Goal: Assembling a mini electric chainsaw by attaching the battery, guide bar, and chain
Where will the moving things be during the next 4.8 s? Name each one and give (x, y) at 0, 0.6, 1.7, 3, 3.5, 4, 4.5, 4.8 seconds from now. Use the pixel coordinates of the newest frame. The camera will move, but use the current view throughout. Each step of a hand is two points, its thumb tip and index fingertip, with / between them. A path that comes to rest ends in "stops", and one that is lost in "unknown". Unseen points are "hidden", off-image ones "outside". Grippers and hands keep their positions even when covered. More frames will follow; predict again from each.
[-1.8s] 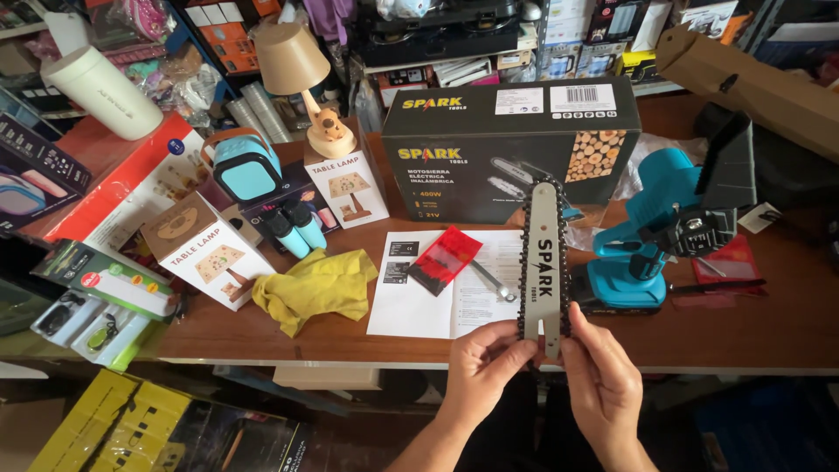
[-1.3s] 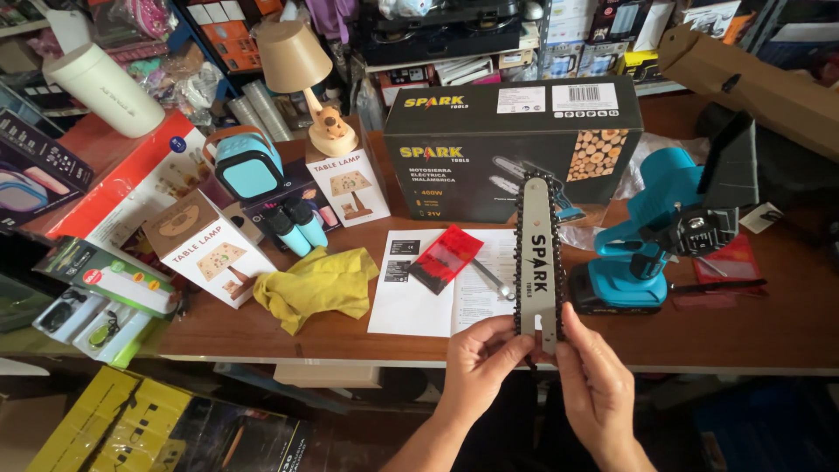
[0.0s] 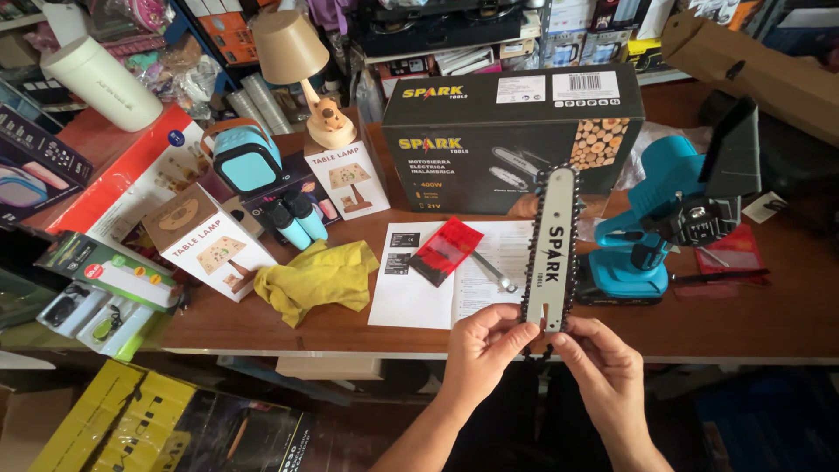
SPARK guide bar with chain: (552, 253) (552, 252) (606, 235) (651, 192) (654, 187) (636, 169) (644, 154) (647, 157)
left hand: (535, 330)/(528, 322) (540, 330)/(537, 324) (647, 304)/(619, 311) (672, 271)/(646, 262) (672, 269)/(649, 265) (656, 255)/(638, 257) (666, 241)/(658, 244) (666, 239)/(659, 241)
right hand: (557, 342)/(559, 326) (561, 341)/(564, 322) (655, 309)/(661, 295) (681, 260)/(686, 252) (674, 259)/(679, 247) (674, 252)/(686, 238) (675, 258)/(697, 238) (684, 256)/(707, 240)

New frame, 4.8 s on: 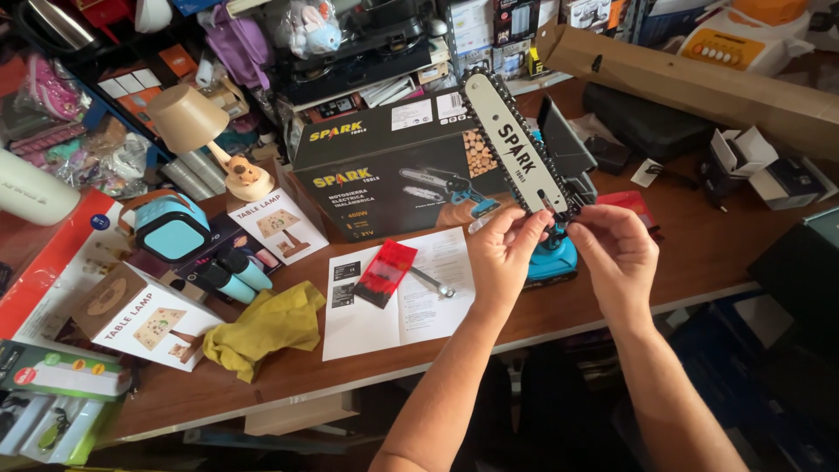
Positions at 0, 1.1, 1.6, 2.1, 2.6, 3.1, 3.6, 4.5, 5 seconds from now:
SPARK guide bar with chain: (515, 148) (512, 152) (474, 173) (453, 171) (453, 174) (452, 174) (456, 174) (464, 166) (463, 147)
left hand: (546, 215)/(543, 218) (535, 221)/(531, 228) (505, 237)/(503, 242) (486, 237)/(488, 243) (484, 239)/(483, 244) (480, 237)/(482, 241) (484, 237)/(485, 239) (491, 232)/(494, 230) (488, 220)/(492, 227)
right hand: (569, 225)/(583, 208) (567, 223)/(581, 208) (553, 209)/(566, 198) (546, 181)/(561, 190) (541, 180)/(555, 187) (551, 191)/(562, 190) (544, 186)/(549, 186) (532, 190)/(539, 185) (530, 187)/(545, 182)

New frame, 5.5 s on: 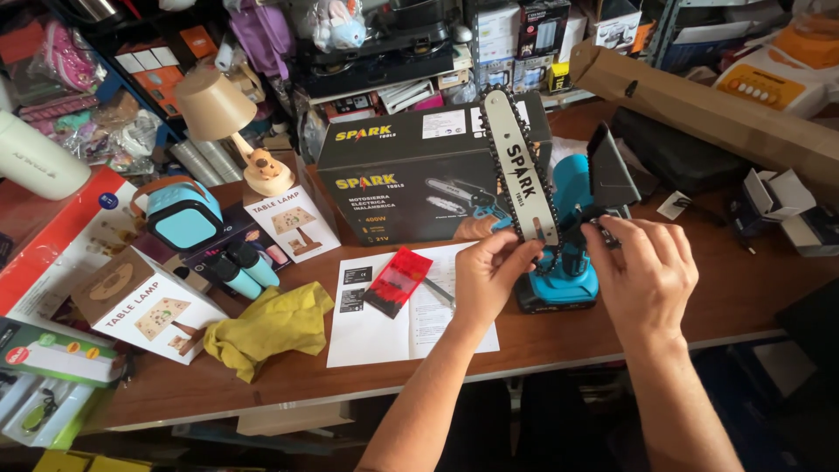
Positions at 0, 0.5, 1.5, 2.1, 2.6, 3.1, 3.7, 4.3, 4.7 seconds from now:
SPARK guide bar with chain: (520, 170) (523, 174) (539, 176) (541, 180) (542, 180) (541, 178) (483, 182) (496, 187) (502, 189)
black chainsaw side cover: (593, 222) (593, 222) (593, 222) (593, 222) (593, 222) (593, 222) (593, 222) (593, 222) (611, 219)
small metal nut: hidden hidden (614, 198) (613, 198) (613, 199) (609, 196) hidden hidden (524, 289)
left hand: (538, 245)/(535, 257) (540, 246)/(538, 259) (557, 241)/(553, 247) (560, 236)/(557, 243) (560, 239)/(558, 237) (560, 239)/(556, 240) (508, 245)/(508, 252) (520, 251)/(518, 257) (528, 254)/(524, 261)
right hand: (589, 219)/(605, 220) (601, 222)/(584, 222) (603, 219)/(627, 215) (623, 222)/(615, 223) (606, 222)/(631, 223) (613, 219)/(621, 218) (524, 303)/(525, 296) (523, 322)/(522, 310) (580, 237)/(662, 216)

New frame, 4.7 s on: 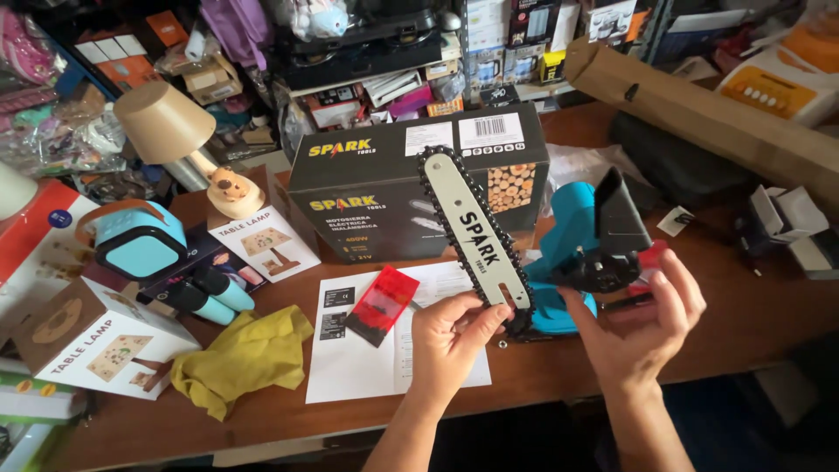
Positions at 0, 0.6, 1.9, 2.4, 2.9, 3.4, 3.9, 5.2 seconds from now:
SPARK guide bar with chain: (477, 233) (471, 234) (487, 235) (520, 236) (529, 235) (536, 233) (554, 224) (554, 228)
black chainsaw side cover: (599, 271) (598, 273) (553, 359) (561, 371) (567, 386) (574, 396) (556, 421) (556, 421)
left hand: (505, 311)/(502, 316) (501, 313)/(500, 316) (516, 318)/(516, 317) (557, 318)/(554, 317) (568, 313)/(566, 314) (574, 311)/(572, 311) (590, 302)/(588, 305) (607, 287)/(593, 295)
right hand: (564, 284)/(657, 276) (578, 283)/(653, 262) (535, 366)/(570, 325) (536, 377)/(567, 334) (527, 387)/(548, 346) (520, 388)/(538, 343) (531, 383)/(548, 347) (613, 279)/(624, 265)

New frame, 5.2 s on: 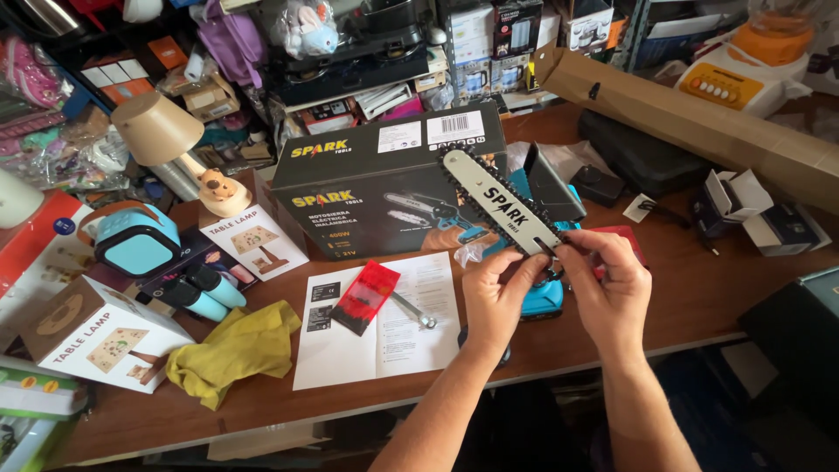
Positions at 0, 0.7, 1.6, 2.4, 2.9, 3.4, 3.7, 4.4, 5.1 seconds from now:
left hand: (549, 254)/(537, 262) (556, 254)/(545, 261) (528, 251)/(524, 260) (506, 236)/(497, 231) (513, 215)/(509, 201) (513, 214)/(508, 201) (518, 215)/(516, 200) (522, 218)/(512, 227) (512, 222)/(503, 222)
right hand: (559, 250)/(567, 235) (562, 243)/(565, 239) (565, 242)/(569, 236) (568, 242)/(572, 237) (564, 251)/(573, 235) (549, 191)/(538, 163) (591, 188)/(568, 173) (613, 235)/(615, 215) (561, 269)/(578, 257)

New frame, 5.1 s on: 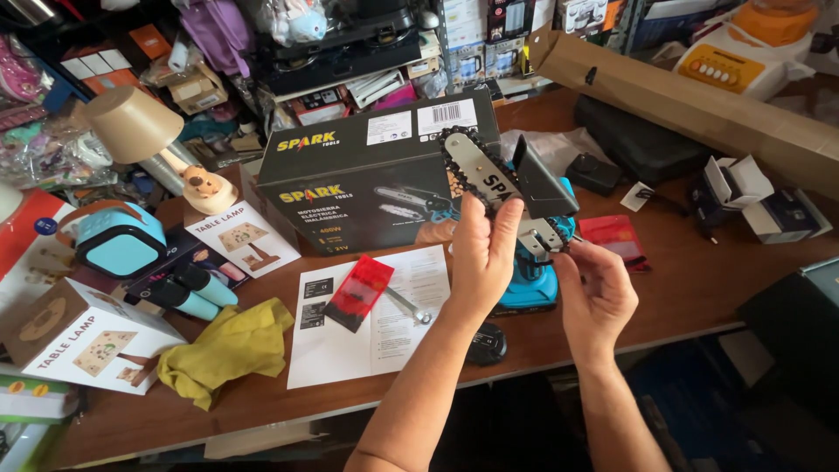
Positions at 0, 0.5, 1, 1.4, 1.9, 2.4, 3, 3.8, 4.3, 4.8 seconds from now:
left hand: (508, 209)/(499, 209) (502, 195)/(493, 201) (501, 204)/(489, 215) (503, 201)/(486, 216) (497, 207)/(492, 198) (511, 216)/(503, 205) (520, 235)/(507, 219) (518, 239)/(501, 236) stops
right hand: (557, 255)/(575, 243) (557, 251)/(573, 241) (555, 251)/(569, 240) (527, 254)/(567, 241) (529, 249)/(566, 242) (531, 247)/(568, 244) (531, 248)/(566, 243) (540, 251)/(566, 242) (534, 255)/(567, 237) (531, 251)/(567, 234)

